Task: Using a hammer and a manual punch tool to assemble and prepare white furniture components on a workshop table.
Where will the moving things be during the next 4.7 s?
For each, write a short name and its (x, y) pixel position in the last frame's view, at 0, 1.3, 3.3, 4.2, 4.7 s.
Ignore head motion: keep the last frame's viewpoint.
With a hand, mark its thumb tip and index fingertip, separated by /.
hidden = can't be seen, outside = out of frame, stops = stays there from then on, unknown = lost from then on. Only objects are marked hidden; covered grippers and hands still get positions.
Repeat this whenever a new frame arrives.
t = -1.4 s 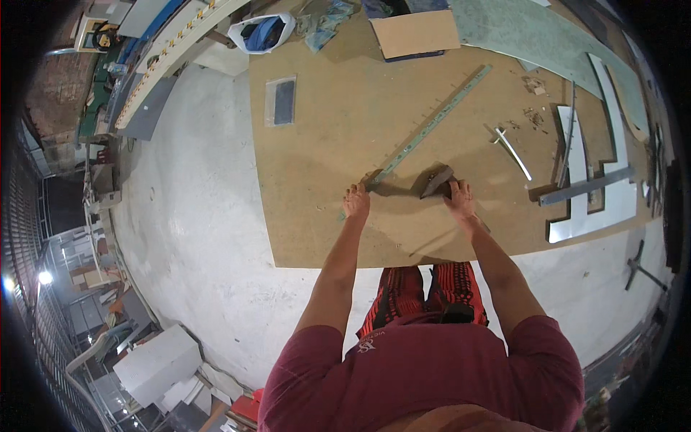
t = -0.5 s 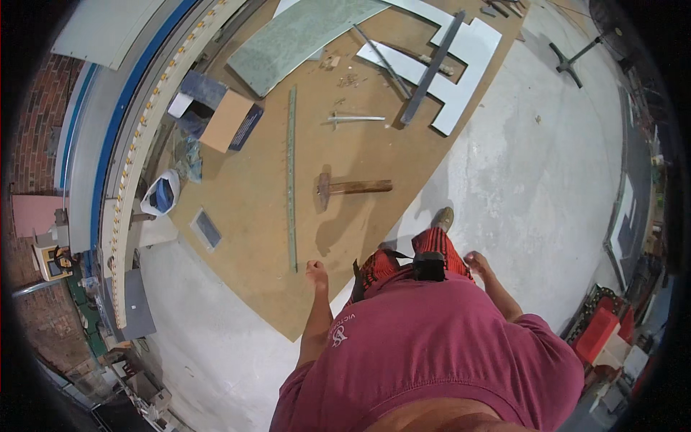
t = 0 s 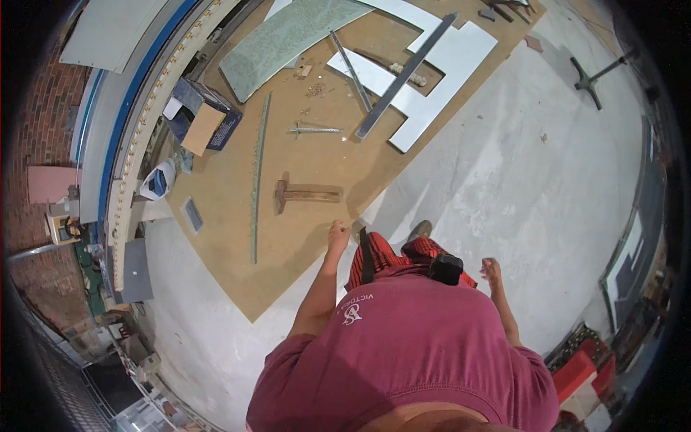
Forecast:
hand saw with white wrapped handle: (393, 68) (393, 68) (393, 68) (386, 66) (373, 59)
thin dark metal strip: (351, 70) (322, 69) (304, 149) stops
left hand: (345, 225)/(338, 222) (345, 114)/(343, 117) (394, 105)/(385, 96) (393, 78)/(383, 82) (391, 74)/(382, 75)
right hand: (482, 259)/(482, 259) (522, 135)/(520, 140) (467, 58)/(462, 50) (466, 48)/(461, 39) (463, 65)/(450, 53)

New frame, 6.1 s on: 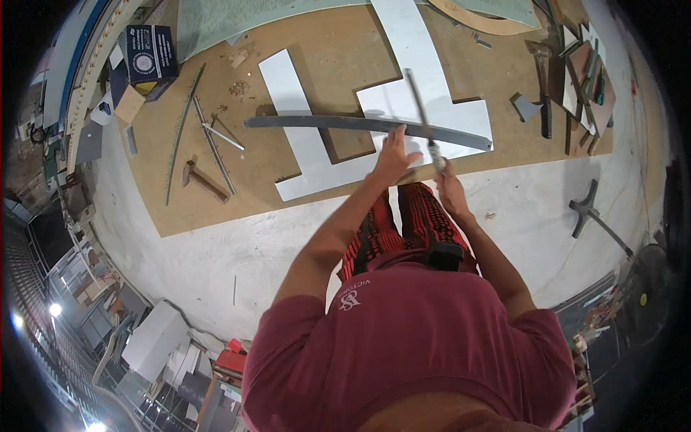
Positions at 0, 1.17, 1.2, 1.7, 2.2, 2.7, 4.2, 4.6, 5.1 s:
hand saw with white wrapped handle: (426, 127) (443, 158) (444, 159) (434, 150) (432, 149) (435, 133) (432, 146) (433, 153) (437, 147)
left hand: (420, 155)/(411, 131) (411, 124)/(413, 113) (417, 124)/(419, 113) (416, 116)/(414, 101) stops
right hand: (439, 179)/(445, 161) (439, 192)/(449, 183) (439, 191)/(450, 182) (436, 178)/(443, 170) (432, 175)/(439, 168) (435, 169)/(441, 160) (434, 177)/(441, 168) stops

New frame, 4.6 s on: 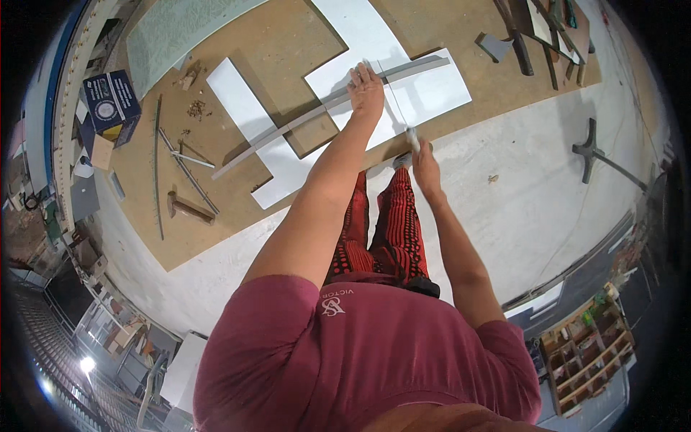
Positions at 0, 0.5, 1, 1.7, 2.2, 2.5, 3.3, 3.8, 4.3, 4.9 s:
hand saw with white wrapped handle: (404, 120) (406, 112) (404, 110) (403, 108) (407, 123) (401, 112) (405, 116) (402, 103) (411, 118) (396, 110)
left hand: (374, 85)/(368, 69) (377, 84)/(371, 70) (373, 83)/(366, 67) (376, 86)/(372, 70) (374, 86)/(369, 70) (368, 84)/(364, 68) (372, 85)/(367, 69) (372, 82)/(369, 70) (354, 102)/(346, 86) (332, 113)/(325, 105)

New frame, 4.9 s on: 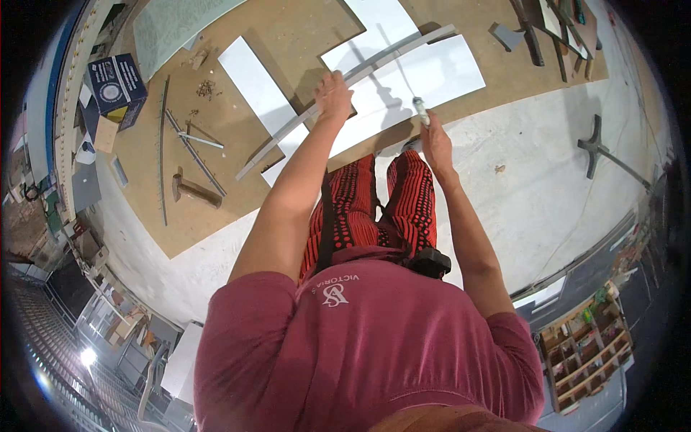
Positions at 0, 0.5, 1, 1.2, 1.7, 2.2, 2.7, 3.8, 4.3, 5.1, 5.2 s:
long grey edging strip: (336, 92) (368, 71) (369, 69) (370, 72) (371, 71) (376, 71) (366, 75) stops
hand saw with white wrapped handle: (410, 90) (405, 97) (400, 81) (405, 85) (411, 95) (403, 70) (418, 102) (422, 97) (407, 77) (442, 98) (439, 105)
left hand: (345, 92)/(338, 84) (372, 76)/(368, 71) (369, 74)/(367, 71) (368, 76)/(366, 73) (370, 76)/(368, 73) (373, 75)/(371, 70) (367, 72)/(366, 71) (371, 75)/(368, 71) (370, 75)/(367, 70) (365, 80)/(363, 71) (352, 92)/(346, 80)
right hand: (424, 126)/(427, 113) (421, 130)/(424, 119) (419, 111)/(423, 100) (420, 116)/(424, 105) (422, 122)/(426, 111) (419, 108)/(422, 95) (430, 127)/(434, 120) (437, 121)/(439, 109) (430, 107)/(432, 96) (451, 130)/(452, 120) (451, 136)/(453, 125)

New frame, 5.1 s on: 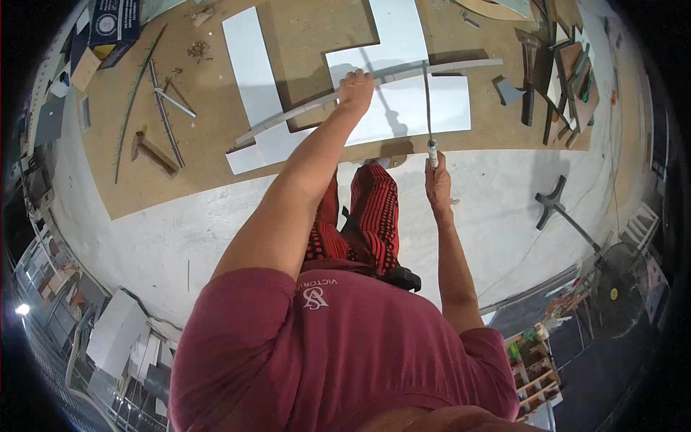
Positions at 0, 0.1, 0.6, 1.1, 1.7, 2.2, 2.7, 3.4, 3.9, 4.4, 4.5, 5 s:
long grey edging strip: (363, 84) (365, 87) (389, 78) (395, 77) (389, 79) (392, 75) (393, 73) (390, 70) (387, 71) (389, 74) (390, 75) (393, 80)
hand saw with white wrapped handle: (430, 130) (425, 135) (399, 129) (393, 98) (394, 128) (392, 127) (394, 98) (391, 94) (395, 112) (397, 106) (392, 90) (399, 107)
left hand: (361, 90)/(362, 80) (344, 97)/(343, 84) (353, 93)/(350, 81) (364, 87)/(363, 82) (361, 88)/(360, 83) (361, 86)/(362, 81) (359, 85)/(360, 79) (358, 83)/(358, 80) (357, 84)/(356, 80) (360, 87)/(361, 82) (362, 88)/(361, 83) (366, 92)/(366, 87)
right hand: (428, 162)/(432, 153) (427, 167)/(432, 158) (402, 162)/(409, 153) (398, 132)/(405, 124) (400, 152)/(406, 143) (401, 157)/(404, 147) (402, 132)/(407, 125) (402, 132)/(408, 125) (404, 136)/(408, 126) (404, 133)/(409, 124) (403, 123)/(408, 115) (405, 139)/(412, 131)

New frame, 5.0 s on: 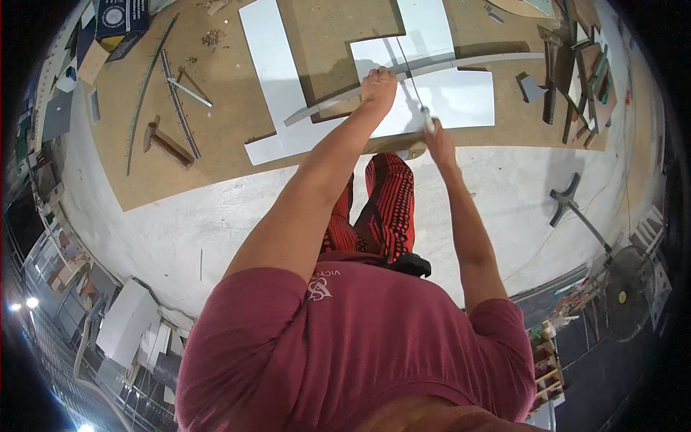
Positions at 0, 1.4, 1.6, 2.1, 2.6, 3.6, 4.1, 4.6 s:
long grey edging strip: (413, 72) (430, 68) stops
hand saw with white wrapped handle: (419, 99) (386, 89) (389, 116) (388, 89) (385, 89) (390, 100) (388, 85) (392, 108)
left hand: (386, 84)/(385, 79) (352, 84)/(354, 75) (353, 84)/(354, 75) (351, 88)/(355, 74) (350, 89)/(353, 75) (352, 81)/(354, 74) (352, 98)/(355, 77) (351, 93)/(355, 77)
right hand: (425, 132)/(432, 124) (391, 122)/(398, 118) (393, 140)/(400, 136) (393, 119)/(400, 115) (391, 120)/(398, 116) (394, 126)/(400, 120) (393, 118)/(400, 111) (397, 138)/(404, 129)

